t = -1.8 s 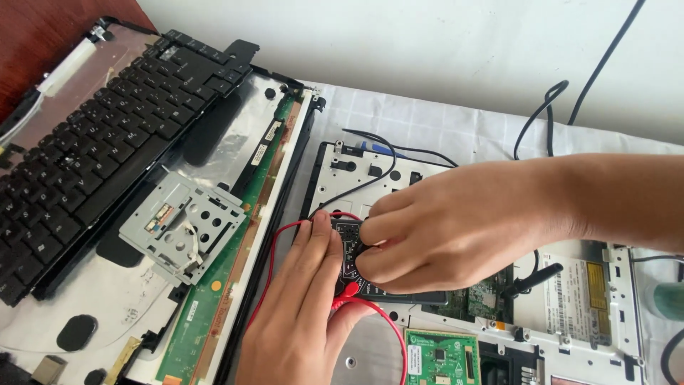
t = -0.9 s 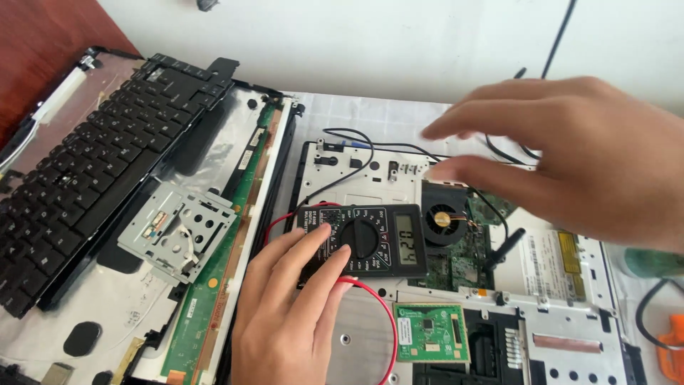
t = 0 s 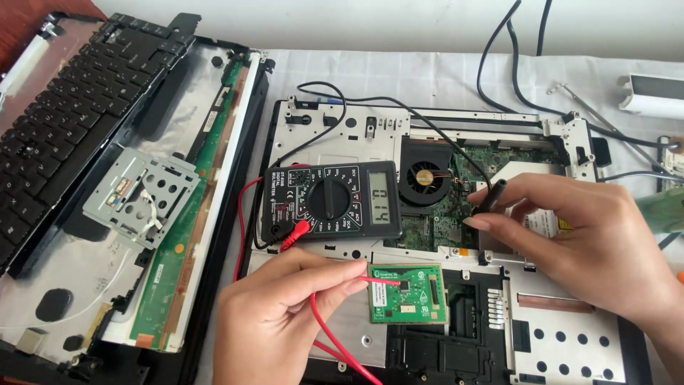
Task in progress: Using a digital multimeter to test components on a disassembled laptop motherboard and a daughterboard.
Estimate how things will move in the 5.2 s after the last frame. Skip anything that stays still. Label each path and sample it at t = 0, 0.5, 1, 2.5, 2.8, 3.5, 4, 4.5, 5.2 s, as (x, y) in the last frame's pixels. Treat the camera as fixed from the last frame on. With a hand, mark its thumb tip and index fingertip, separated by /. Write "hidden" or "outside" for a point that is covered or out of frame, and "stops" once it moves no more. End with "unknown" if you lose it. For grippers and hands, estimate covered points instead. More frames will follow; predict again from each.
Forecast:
left hand: (358, 281)/(364, 262) (362, 289)/(368, 264) (357, 291)/(368, 268) (356, 287)/(371, 268) (355, 284)/(368, 267) (355, 285)/(372, 279) (353, 288)/(368, 275) (354, 290)/(371, 278) (352, 285)/(363, 273)

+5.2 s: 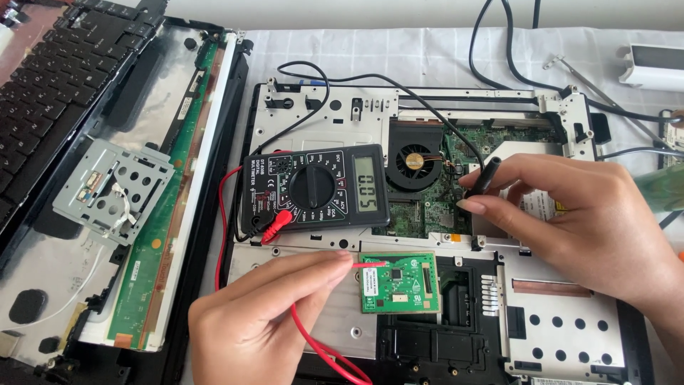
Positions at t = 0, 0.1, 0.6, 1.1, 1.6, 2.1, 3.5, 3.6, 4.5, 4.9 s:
red test probe with lead: (355, 266) (347, 261) (357, 269) (363, 271) (364, 270) (364, 270) (399, 266) (396, 260) (383, 263) (382, 265)
left hand: (338, 276)/(350, 263) (328, 270)/(342, 258) (333, 278)/(353, 266) (334, 281)/(358, 273) (316, 285)/(362, 274) (313, 285)/(362, 273) (337, 276)/(387, 265) (329, 273)/(387, 248) (349, 266)/(373, 257) (334, 268)/(375, 260)
right hand: (473, 206)/(491, 209) (472, 207)/(489, 211) (473, 206)/(491, 211) (473, 206)/(489, 208) (472, 206)/(489, 210) (472, 206)/(490, 209) (473, 207)/(489, 208) (475, 209)/(489, 209) (472, 209)/(481, 200) (471, 210)/(482, 202)

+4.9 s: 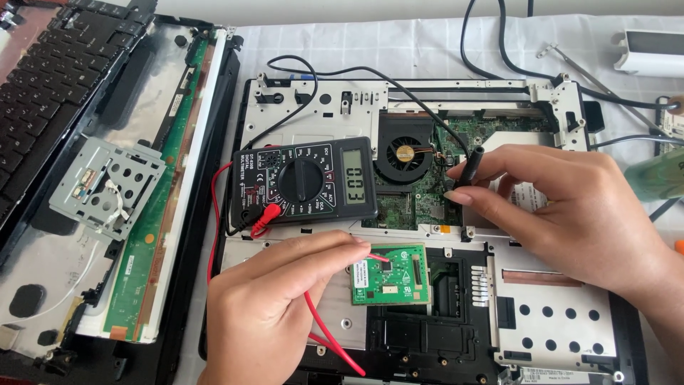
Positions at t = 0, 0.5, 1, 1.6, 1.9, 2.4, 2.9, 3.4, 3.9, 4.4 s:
red test probe with lead: (370, 256) (370, 255) (368, 255) (382, 262) (373, 253) (385, 275) (379, 281) (364, 270) (373, 277) (373, 276)
left hand: (323, 260)/(362, 251) (316, 261)/(362, 251) (330, 256)/(360, 249) (349, 262)/(374, 254) (336, 255)/(365, 245) (318, 267)/(379, 265) (325, 262)/(371, 277) (302, 286)/(359, 296) (298, 287)/(365, 308) (299, 288)/(362, 311)

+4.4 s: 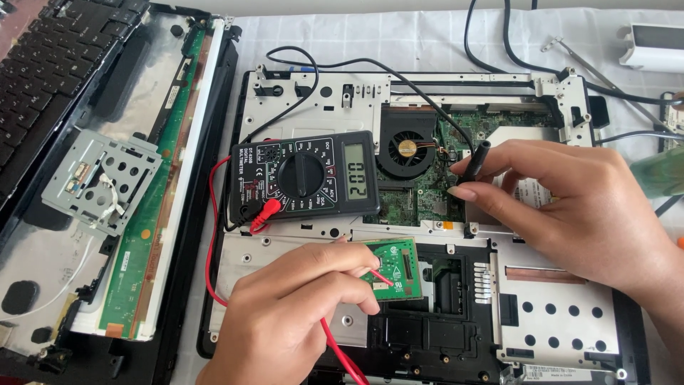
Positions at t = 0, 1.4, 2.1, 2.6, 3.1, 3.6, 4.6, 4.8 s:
red test probe with lead: (374, 273) (371, 270) (369, 258) (370, 259) (362, 258) (353, 266) stops
left hand: (299, 284)/(364, 308) (290, 293)/(350, 312) (312, 268)/(359, 284) (333, 261)/(362, 277) (290, 273)/(347, 297) (293, 272)/(338, 315) (292, 274)/(342, 305) (282, 282)/(340, 309)

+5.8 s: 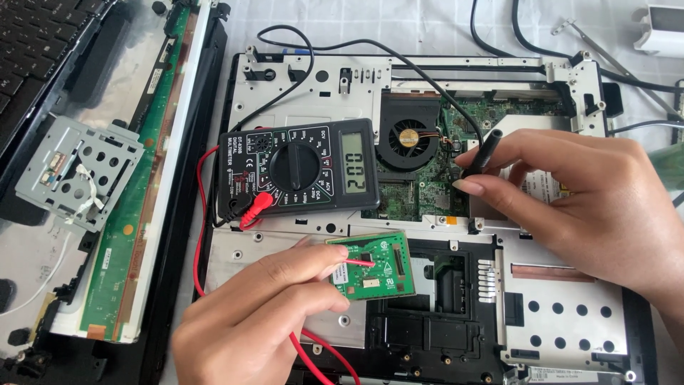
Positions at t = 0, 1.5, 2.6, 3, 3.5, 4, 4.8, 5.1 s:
black digital multimeter: (299, 167) (299, 167) (299, 167) (299, 167) (299, 167) (299, 167) (291, 172) (283, 167)
red test probe with lead: (349, 261) (345, 263) (345, 259) (340, 261) (330, 256) (209, 298) (93, 348) (93, 348)
black test probe with lead: (484, 152) (484, 152) (484, 151) (486, 151) (482, 156) (512, 123) (490, 150) (490, 150)
left hand: (271, 285)/(336, 309) (274, 284)/(330, 314) (285, 274)/(336, 309) (277, 272)/(329, 313) (297, 260)/(327, 256) (281, 215)/(279, 210) (289, 186)/(308, 164) (284, 177)/(296, 175)
right hand: (471, 186)/(494, 191) (471, 186)/(488, 187) (471, 183)/(487, 188) (469, 184)/(473, 175) (473, 193)/(483, 181) (514, 148)/(526, 103) (313, 223)/(338, 120) (326, 226)/(335, 121)

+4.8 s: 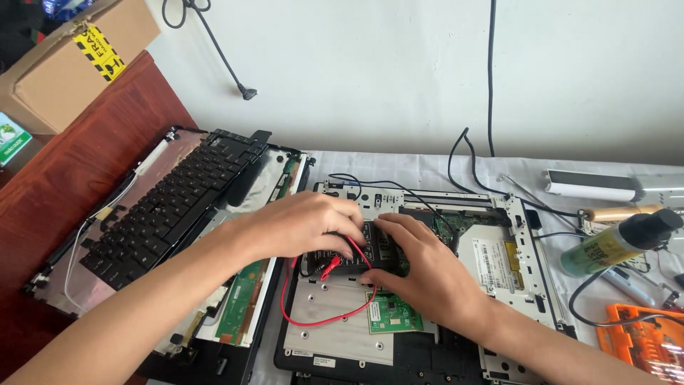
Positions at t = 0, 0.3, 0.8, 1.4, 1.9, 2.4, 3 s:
black digital multimeter: (351, 248) (347, 245) (344, 246) (356, 253) (387, 261) (360, 252) (366, 250)
black test probe with lead: (454, 245) (454, 245) (454, 245) (453, 237) (451, 231) (328, 184) (322, 194)
left hand: (351, 254)/(360, 244) (348, 250)/(353, 250) (354, 249)/(348, 245) (356, 246)/(355, 231) (407, 283)/(412, 223) (321, 234)/(359, 219) (347, 319)/(374, 220)
right hand: (362, 278)/(377, 222) (371, 278)/(375, 222) (373, 277)/(379, 225) (404, 280)/(419, 216) (441, 242)/(432, 252) (400, 326)/(402, 279) (402, 346)/(394, 288)

